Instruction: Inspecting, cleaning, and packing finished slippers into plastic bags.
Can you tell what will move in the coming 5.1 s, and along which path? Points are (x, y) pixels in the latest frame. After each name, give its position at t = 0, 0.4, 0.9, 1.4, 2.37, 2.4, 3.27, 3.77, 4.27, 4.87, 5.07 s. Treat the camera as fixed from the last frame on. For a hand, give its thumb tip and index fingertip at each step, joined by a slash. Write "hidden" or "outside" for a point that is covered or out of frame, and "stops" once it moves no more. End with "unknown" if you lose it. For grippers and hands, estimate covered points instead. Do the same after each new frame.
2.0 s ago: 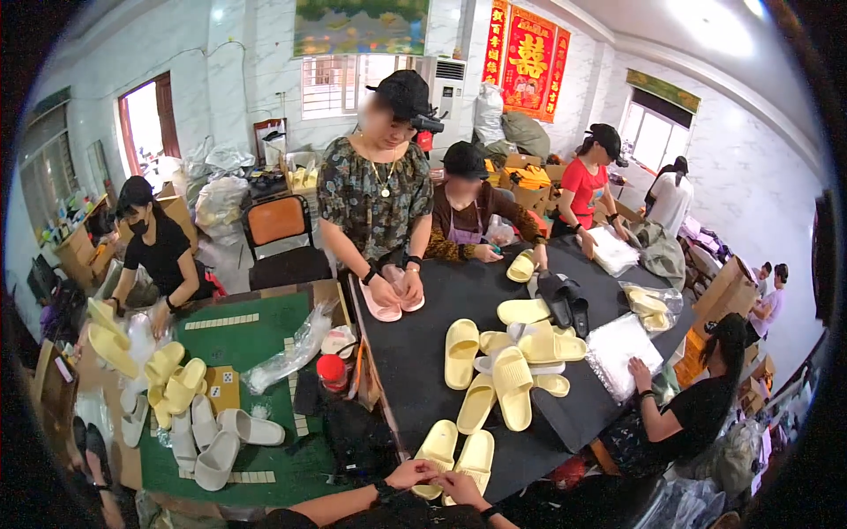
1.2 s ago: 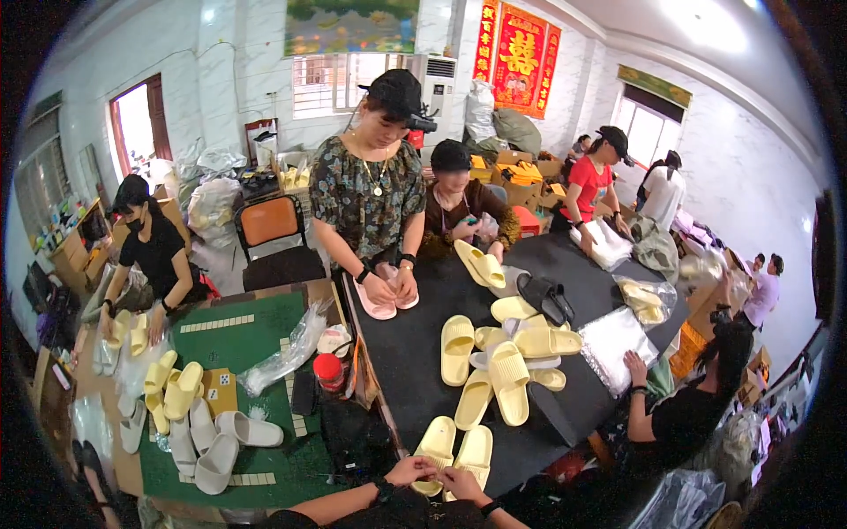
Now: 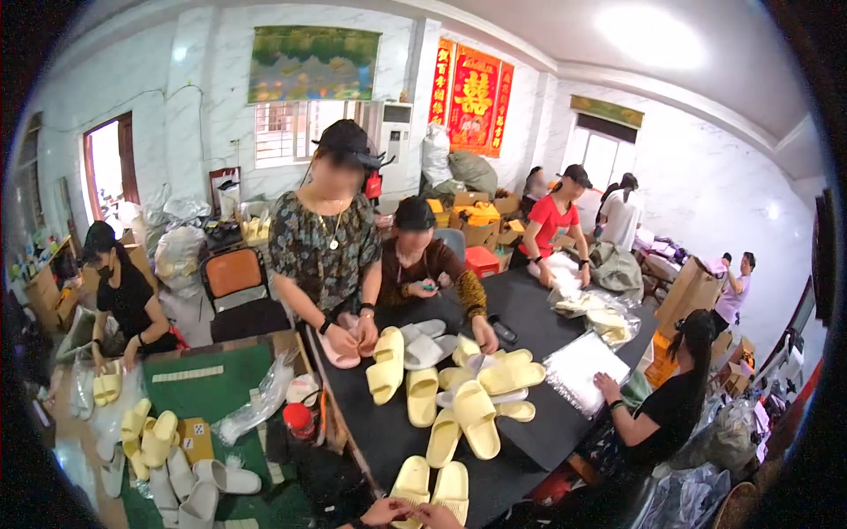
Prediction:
yellow slide slipper: (409, 488) (383, 492) (383, 489) (395, 480) (390, 489) (391, 488) (408, 489) (420, 469) (420, 469) (423, 486) (418, 479)
right hand: (416, 510)/(420, 510) (427, 510)/(431, 510) (424, 510)/(427, 511) (420, 512)/(423, 511) (426, 510)/(428, 511) (426, 510)/(428, 512) (430, 513)/(428, 511) (591, 384)/(585, 376) (426, 515)/(424, 515) (425, 514)/(424, 512) (507, 463)/(502, 463)

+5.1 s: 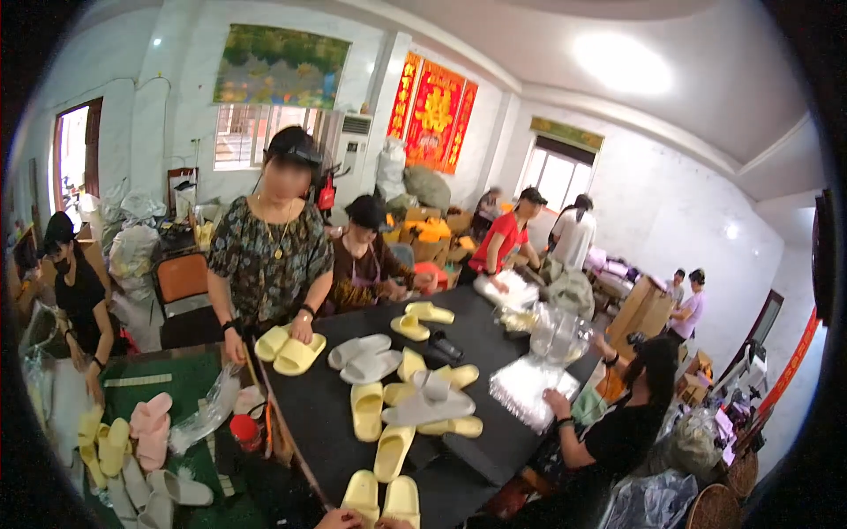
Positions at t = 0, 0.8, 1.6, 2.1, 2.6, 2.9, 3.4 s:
yellow slide slipper: (360, 499) (367, 505) (336, 511) (340, 519) (335, 527) (354, 505) (330, 514)
yellow slide slipper: (401, 503) (406, 506) (404, 508) (406, 514) (397, 518) (403, 516) (389, 456)
left hand: (357, 519)/(359, 518) (365, 514)/(365, 515) (370, 521)/(371, 520) (363, 513)/(364, 514) (397, 487)/(397, 484) (400, 526)/(396, 517) (370, 477)/(354, 477)
right hand: (460, 480)/(454, 480) (376, 524)/(375, 521) outside outside (435, 512)/(436, 520) (557, 505)/(546, 511) (507, 496)/(501, 503)

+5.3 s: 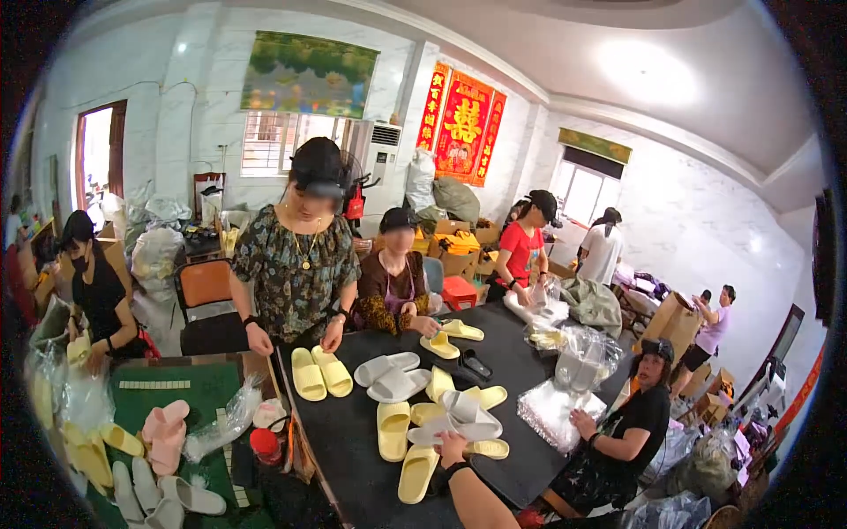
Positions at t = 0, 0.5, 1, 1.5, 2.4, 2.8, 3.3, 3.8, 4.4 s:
light grey slide slipper: (464, 410) (456, 406) (383, 487) (366, 481) (375, 507) stops
light grey slide slipper: (454, 431) (449, 425) (430, 507) (411, 514) (417, 521) stops
thin plastic tag fastener: hidden hidden hidden hidden hidden (409, 498) (425, 513) (416, 509) (406, 504)
left hand: (413, 446)/(408, 436) (320, 512)/(315, 505) outside (372, 517)/(369, 489) (408, 505)/(408, 481) (394, 494)/(407, 500) (416, 509)/(426, 516) (411, 502)/(422, 508) (390, 496)/(400, 500)
right hand: (425, 438)/(428, 431) (446, 428)/(441, 429) (466, 503)/(462, 509) (436, 514)/(435, 516) (473, 475)/(459, 483) (443, 477)/(431, 486) (436, 496)/(434, 492) (425, 520)/(425, 519) (427, 513)/(426, 510)

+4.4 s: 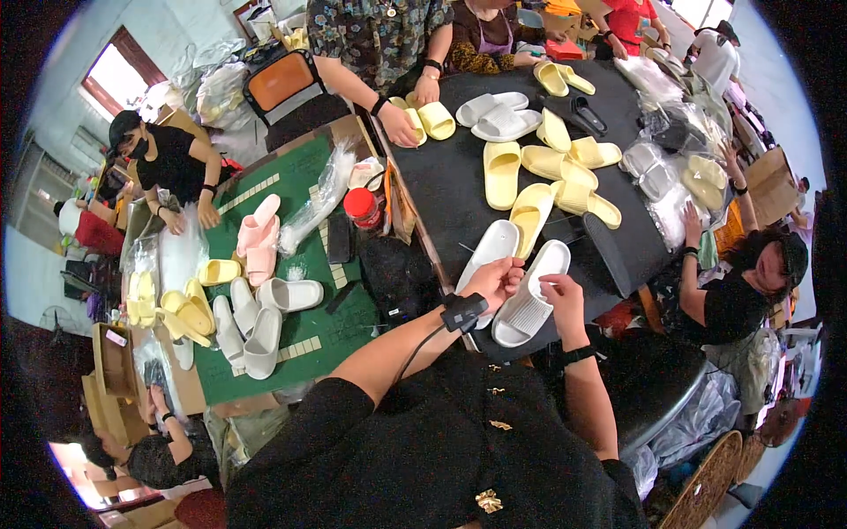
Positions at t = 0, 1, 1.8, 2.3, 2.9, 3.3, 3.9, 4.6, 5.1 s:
thin plastic tag fastener: (524, 270) (528, 279) (482, 271) (457, 288) (458, 302) hidden hidden hidden hidden
left hand: (509, 256)/(519, 263) (512, 266)/(519, 273) (472, 259)/(477, 255) (447, 287)/(454, 282) (446, 304)/(453, 301) (463, 299)/(467, 297) (672, 109)/(692, 53) (474, 299)/(484, 291) (472, 329)/(471, 339)
right hand: (544, 285)/(543, 281) (560, 273)/(553, 274) (595, 240)/(592, 241) (595, 222)/(591, 224) (585, 231)/(585, 235) (573, 244)/(571, 244) (530, 266)/(530, 266) (668, 237)/(666, 227) (518, 291)/(519, 291)

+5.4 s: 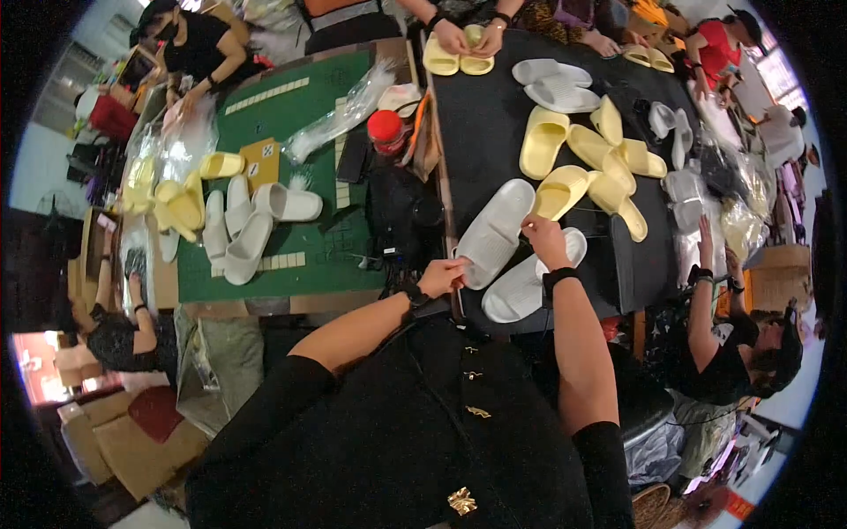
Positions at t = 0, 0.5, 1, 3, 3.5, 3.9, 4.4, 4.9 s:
light grey slide slipper: (531, 278) (531, 278) (531, 278) (533, 287) (534, 289) (524, 293) stops
thin plastic tag fastener: (468, 263) (464, 267) (483, 275) (497, 303) (497, 307) (496, 307) (494, 315) hidden
left hand: (463, 268)/(471, 265) (463, 272)/(466, 271) (471, 288)/(471, 284) (483, 315)/(483, 311) (485, 320)/(481, 316) (486, 322)/(483, 317) (484, 321)/(487, 322) (488, 331)/(497, 330)
right hand: (527, 228)/(526, 228) (522, 235)/(521, 236) (525, 241)/(524, 242) (542, 289)/(537, 288) (544, 284)/(542, 282) (543, 297)/(537, 295) (525, 295)/(524, 297) (523, 291)/(520, 293)

